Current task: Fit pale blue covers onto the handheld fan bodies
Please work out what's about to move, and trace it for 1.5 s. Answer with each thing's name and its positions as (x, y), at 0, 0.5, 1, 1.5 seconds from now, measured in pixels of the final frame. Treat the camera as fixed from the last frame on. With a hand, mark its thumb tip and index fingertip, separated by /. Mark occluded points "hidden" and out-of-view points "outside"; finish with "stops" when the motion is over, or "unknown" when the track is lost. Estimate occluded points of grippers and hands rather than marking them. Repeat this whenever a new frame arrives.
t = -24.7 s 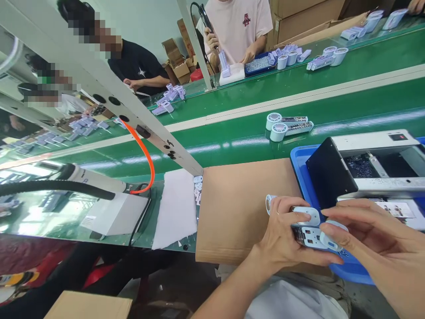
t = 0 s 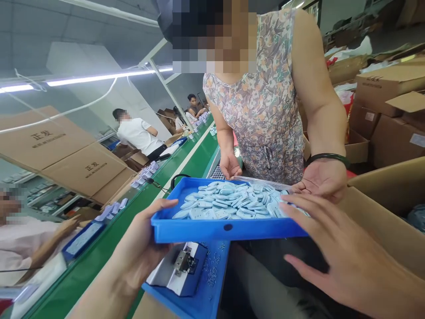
right hand: (294, 237)/(281, 205) (275, 217)/(262, 209) (269, 224)/(258, 219) (273, 216)/(261, 207)

